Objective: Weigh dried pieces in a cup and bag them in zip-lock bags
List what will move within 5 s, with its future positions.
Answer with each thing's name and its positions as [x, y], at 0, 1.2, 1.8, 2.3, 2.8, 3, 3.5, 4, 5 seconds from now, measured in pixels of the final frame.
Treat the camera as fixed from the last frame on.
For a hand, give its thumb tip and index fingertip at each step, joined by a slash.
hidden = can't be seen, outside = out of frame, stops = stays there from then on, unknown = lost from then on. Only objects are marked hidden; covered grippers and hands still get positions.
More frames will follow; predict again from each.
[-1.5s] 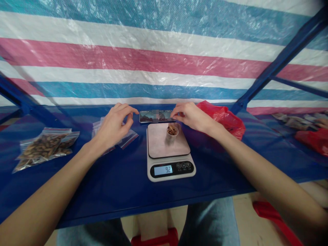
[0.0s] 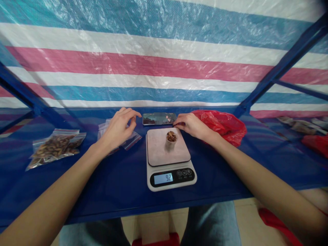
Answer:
red plastic bag: [221, 126] [221, 126] [227, 125] [212, 125] [211, 123] [211, 122] [209, 122] [211, 122] [217, 125]
right hand: [175, 125]/[173, 128] [231, 134]/[228, 135] [259, 124]/[254, 110] [210, 121]/[209, 124] unknown

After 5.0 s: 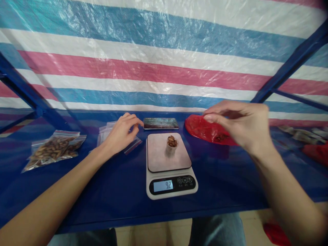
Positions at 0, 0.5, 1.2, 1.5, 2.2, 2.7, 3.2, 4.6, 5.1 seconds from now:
brown dried piece: [204, 116] [169, 137] [172, 138] [170, 141] hidden hidden hidden hidden hidden
left hand: [138, 125]/[143, 129] [138, 126]/[144, 129] [138, 126]/[143, 129] [138, 126]/[143, 129] [138, 125]/[143, 128] [138, 125]/[143, 129] [138, 125]/[142, 129] [127, 132]/[129, 139] [126, 131]/[131, 138]
right hand: [205, 116]/[206, 115] [168, 138]/[170, 138] [169, 139]/[173, 139] [168, 142]/[172, 140] [163, 139]/[170, 131] [164, 133]/[169, 131] [211, 101]/[206, 108] [226, 135]/[236, 141] [205, 129]/[202, 131]

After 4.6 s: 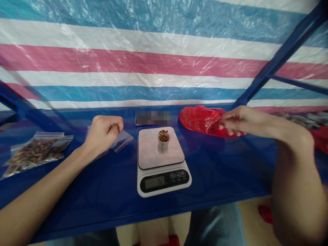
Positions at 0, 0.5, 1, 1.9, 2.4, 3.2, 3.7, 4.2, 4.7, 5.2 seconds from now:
red plastic bag: [206, 121] [206, 120] [208, 121] [213, 123] stops
oblong brown dried piece: hidden hidden hidden hidden hidden hidden [147, 156] [147, 156] [150, 149] [162, 132]
right hand: [221, 126]/[231, 131] [200, 121]/[197, 123] unknown

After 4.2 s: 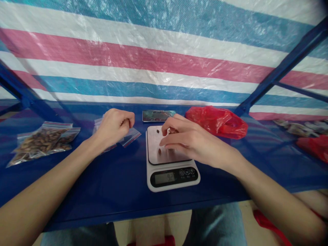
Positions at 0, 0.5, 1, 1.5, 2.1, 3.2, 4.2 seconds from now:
small dark dried piece: [158, 131] [158, 131] [158, 131] [158, 131] [172, 124] hidden hidden
oblong brown dried piece: [159, 151] [162, 144] [174, 128] hidden hidden hidden hidden
left hand: [126, 123]/[130, 130] [125, 123]/[129, 130] [125, 123]/[129, 131] [144, 122]/[150, 124] [170, 124]/[170, 126] [155, 116]/[144, 130] [142, 111]/[136, 125]
right hand: [167, 144]/[163, 150] [166, 141]/[165, 147] [178, 127]/[176, 131] [188, 112]/[182, 115] [197, 104]/[192, 110] [204, 103]/[206, 113] [234, 111]/[242, 120]

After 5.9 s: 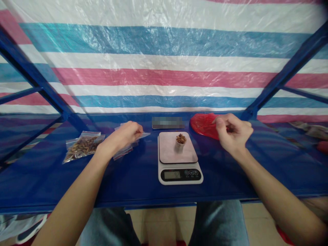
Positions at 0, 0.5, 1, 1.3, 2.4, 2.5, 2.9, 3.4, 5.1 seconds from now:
empty clear zip-lock bag: [140, 135] [159, 120] [161, 118] [158, 120] [153, 121] [155, 122] [165, 129] [165, 131] hidden
left hand: [141, 134]/[141, 138] [152, 118]/[150, 122] [157, 125]/[162, 127] [157, 120]/[157, 126] [164, 132]/[159, 137] [166, 133]/[160, 138] [167, 133]/[162, 139] [162, 138]/[161, 147] [169, 137]/[167, 129]
right hand: [218, 118]/[216, 128] [152, 136]/[152, 139] [156, 118]/[163, 124] [157, 118]/[161, 120] [160, 128]/[154, 137] [162, 127]/[162, 140] [165, 129]/[172, 143] [168, 138]/[166, 130] [214, 124]/[211, 126]

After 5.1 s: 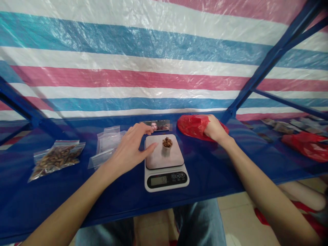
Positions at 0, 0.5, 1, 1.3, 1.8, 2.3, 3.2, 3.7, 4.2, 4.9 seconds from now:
brown dried piece: hidden hidden [218, 110] [167, 139] [165, 138] [165, 138] hidden hidden hidden hidden
left hand: [155, 141]/[153, 134] [169, 149]/[167, 134] [149, 128]/[152, 124] [146, 129]/[150, 124] [144, 129]/[146, 119] [144, 130]/[145, 117] [153, 135]/[157, 133] [158, 136]/[160, 135] [158, 135]/[160, 137] [165, 143]/[167, 144]
right hand: [200, 125]/[196, 127] [200, 127]/[197, 128] [216, 111]/[217, 110] [169, 138]/[169, 142] [165, 138]/[165, 141] [167, 138]/[166, 140] [182, 132]/[178, 132] [174, 131]/[174, 133] [174, 135]/[173, 135] [174, 135]/[173, 136]

